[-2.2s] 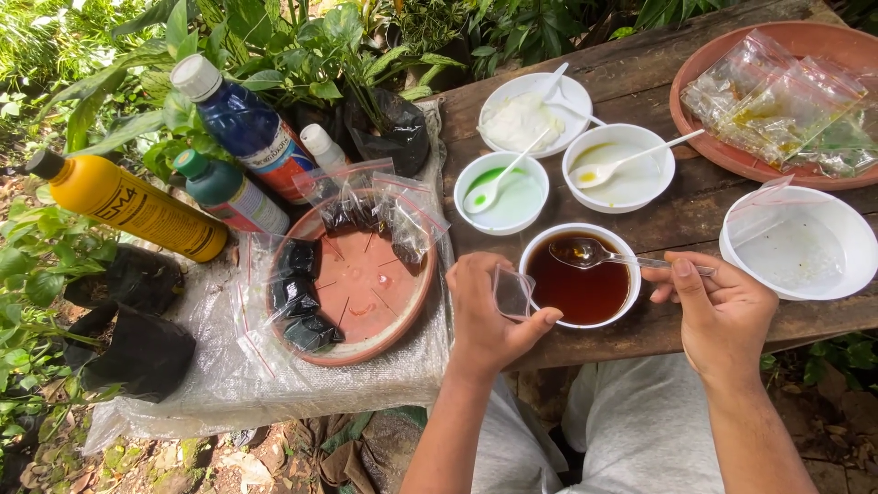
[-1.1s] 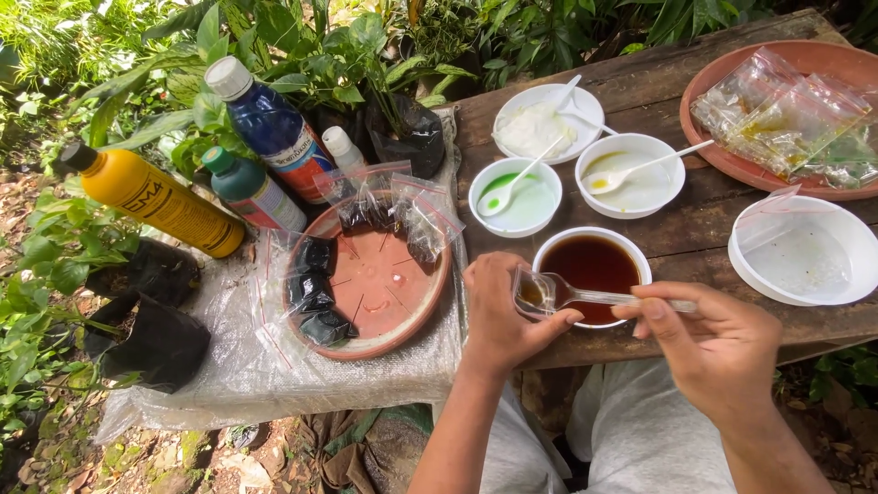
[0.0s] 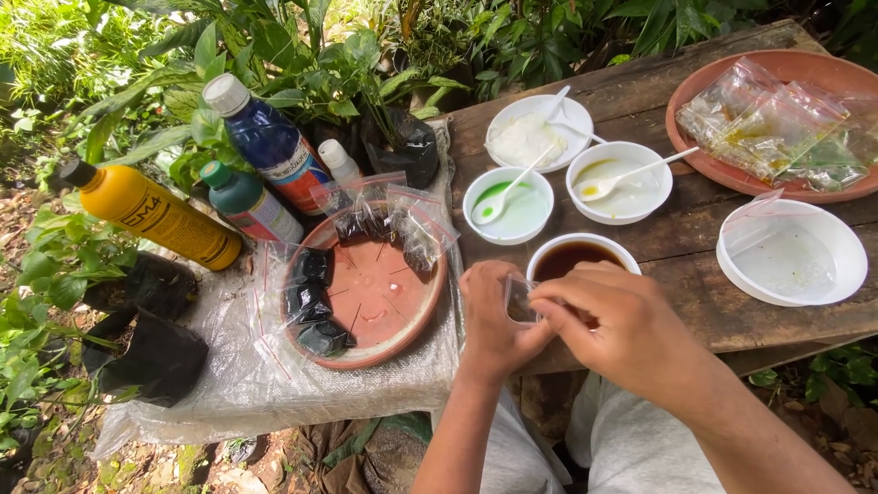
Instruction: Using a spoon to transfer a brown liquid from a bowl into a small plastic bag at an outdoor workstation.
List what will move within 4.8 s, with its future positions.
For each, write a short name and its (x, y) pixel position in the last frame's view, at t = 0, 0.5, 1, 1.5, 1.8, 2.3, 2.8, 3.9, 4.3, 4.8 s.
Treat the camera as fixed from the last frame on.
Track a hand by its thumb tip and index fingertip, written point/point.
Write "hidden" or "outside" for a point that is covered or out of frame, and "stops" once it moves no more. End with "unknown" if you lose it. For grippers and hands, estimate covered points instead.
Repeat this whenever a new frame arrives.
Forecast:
clear plastic spoon: (530, 295) (537, 296) (536, 290) (533, 290) (564, 283) (611, 269) (614, 265) (614, 268) (617, 266) (597, 287)
right hand: (537, 299)/(527, 303) (549, 309)/(545, 302) (537, 290)/(537, 284) (540, 297)/(542, 296) (614, 282)/(601, 276) (676, 257)/(657, 265) (672, 255)/(655, 262) (677, 257)/(658, 265) (688, 257)/(668, 265) (680, 276)/(659, 280)

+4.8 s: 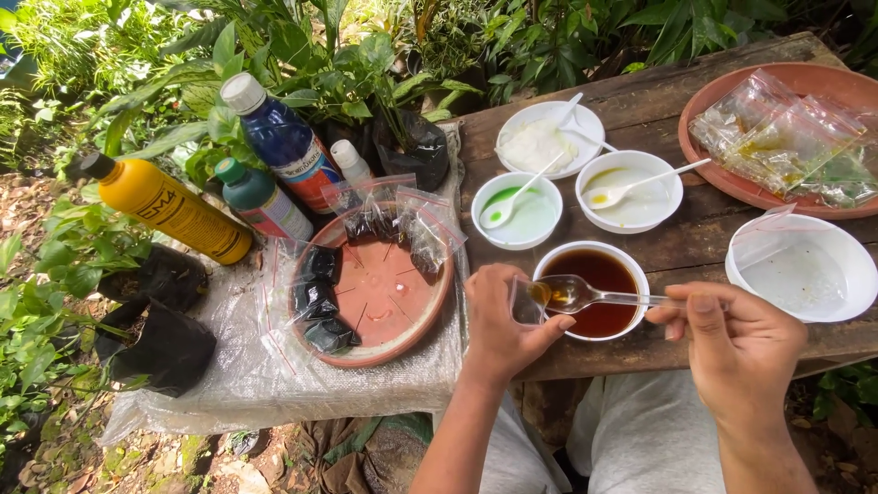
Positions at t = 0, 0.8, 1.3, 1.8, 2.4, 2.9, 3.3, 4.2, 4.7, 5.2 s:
clear plastic spoon: (606, 296) (547, 300) (527, 298) (537, 302) (625, 279) (623, 279) (624, 277) (626, 281) (626, 284) (631, 293)
right hand: (691, 288)/(669, 291) (549, 307)/(555, 307) (532, 304)/(536, 296) (544, 312)/(552, 316) (697, 264)/(674, 273) (687, 268)/(669, 275) (679, 268)/(665, 275) (692, 270)/(671, 279) (699, 277)/(675, 286) (727, 302)/(694, 297)

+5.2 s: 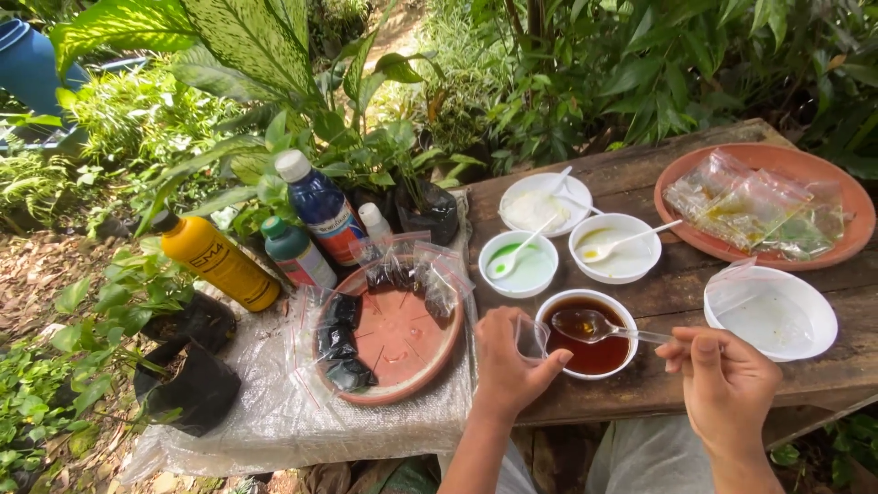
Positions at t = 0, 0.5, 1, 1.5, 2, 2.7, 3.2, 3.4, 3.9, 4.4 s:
clear plastic spoon: (620, 331) (570, 356) (574, 342) (616, 330) (610, 322) (603, 326) (606, 325) (613, 330) (613, 331) (615, 324)
small clear zip bag: (531, 339) (539, 348) (537, 338) (519, 333) (495, 320) (507, 327) stops
left hand: (567, 349)/(528, 331) (574, 362)/(533, 333) (573, 357)/(530, 325) (553, 342)/(518, 321) (521, 327)/(501, 318) (535, 333)/(513, 321) (536, 337)/(515, 316) (532, 331)/(514, 317) (525, 325)/(507, 306) (530, 335)/(509, 314)
right hand: (700, 336)/(675, 334) (588, 348)/(581, 345) (592, 321)/(588, 332) (675, 308)/(655, 317) (652, 327)/(644, 325) (647, 325)/(638, 321) (651, 317)/(641, 313) (656, 318)/(643, 313) stops

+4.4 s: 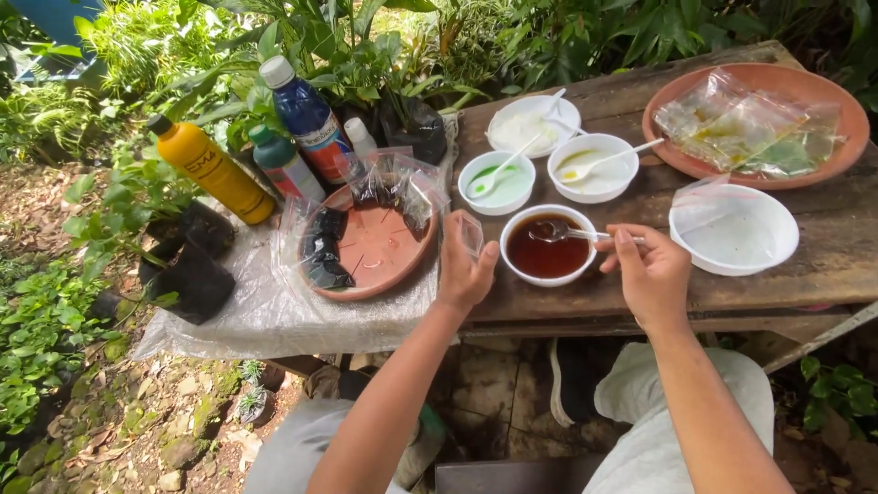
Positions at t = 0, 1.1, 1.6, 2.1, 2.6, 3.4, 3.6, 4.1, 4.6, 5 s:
clear plastic spoon: (579, 233) (580, 233) (582, 232) (553, 237) (504, 246) (575, 211) (580, 224) stops
small clear zip bag: (471, 237) (468, 233) (469, 242) (478, 243) (484, 255) (473, 242) stops
left hand: (495, 240)/(480, 224) (489, 252)/(472, 231) (491, 259)/(471, 237) (501, 266)/(481, 240) (505, 275)/(486, 242) (494, 259)/(480, 238) stops
right hand: (622, 230)/(608, 225) (620, 238)/(611, 235) (627, 236)/(617, 233) (608, 243)/(595, 238) (533, 250)/(527, 250) (635, 201)/(621, 207) (634, 215)/(620, 221) (626, 219)/(614, 223) stops

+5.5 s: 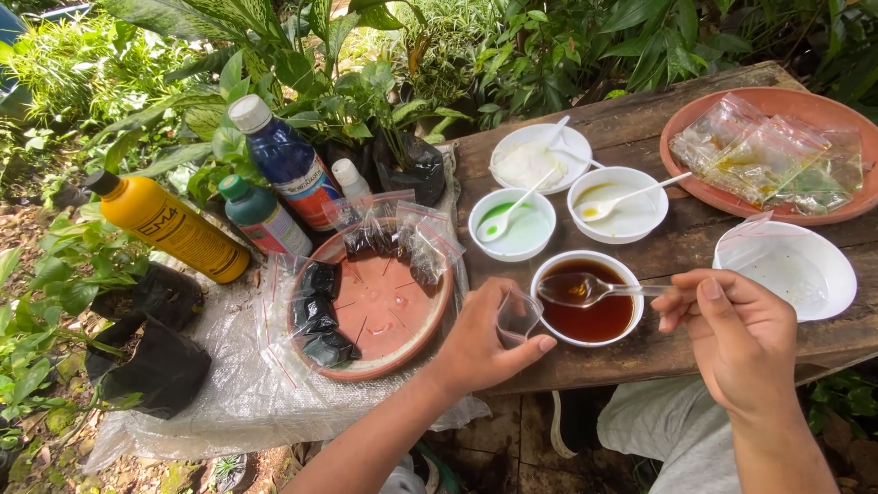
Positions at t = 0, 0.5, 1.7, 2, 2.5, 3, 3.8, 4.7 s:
clear plastic spoon: (617, 290) (570, 317) (565, 311) (522, 318) (632, 269) (618, 280) stops
left hand: (551, 340)/(523, 309) (555, 348)/(527, 313) (553, 343)/(529, 304) (555, 341)/(528, 307) (552, 343)/(507, 305) (543, 329)/(513, 299) (540, 328)/(518, 290) (543, 330)/(520, 298)
right hand: (700, 286)/(675, 283) (626, 319)/(608, 308) (596, 311)/(579, 298) (532, 333)/(518, 314) (715, 276)/(694, 271) (679, 272)/(659, 276) stops

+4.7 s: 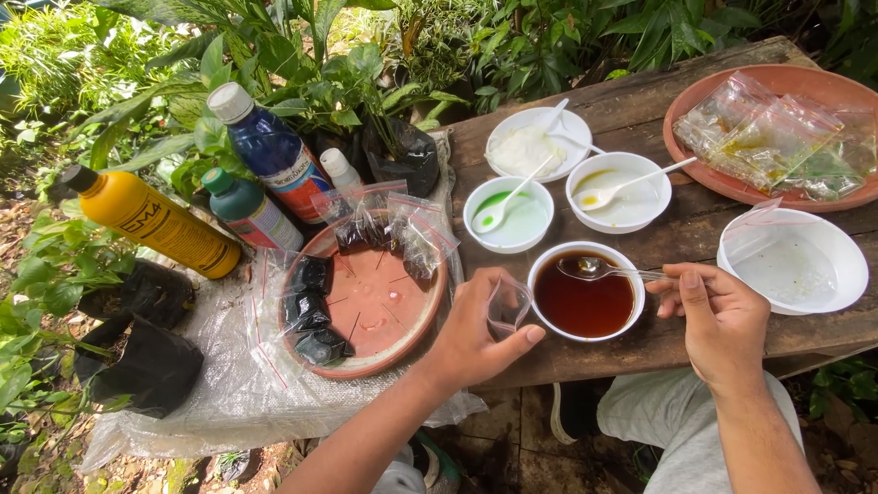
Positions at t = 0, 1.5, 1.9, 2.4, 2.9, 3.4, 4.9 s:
clear plastic spoon: (623, 270) (526, 323) (521, 317) (628, 267) (622, 268) (623, 268) (634, 271)
left hand: (541, 328)/(517, 294) (552, 343)/(525, 299) (549, 341)/(528, 301) (542, 326)/(523, 291) (539, 322)/(521, 290) (537, 321)/(521, 290) (544, 326)/(519, 294)
right hand: (684, 268)/(664, 271) (545, 327)/(544, 339) (536, 307)/(541, 327) (705, 253)/(685, 265) (690, 263)/(668, 268) (681, 261)/(660, 268) (712, 271)/(688, 278)

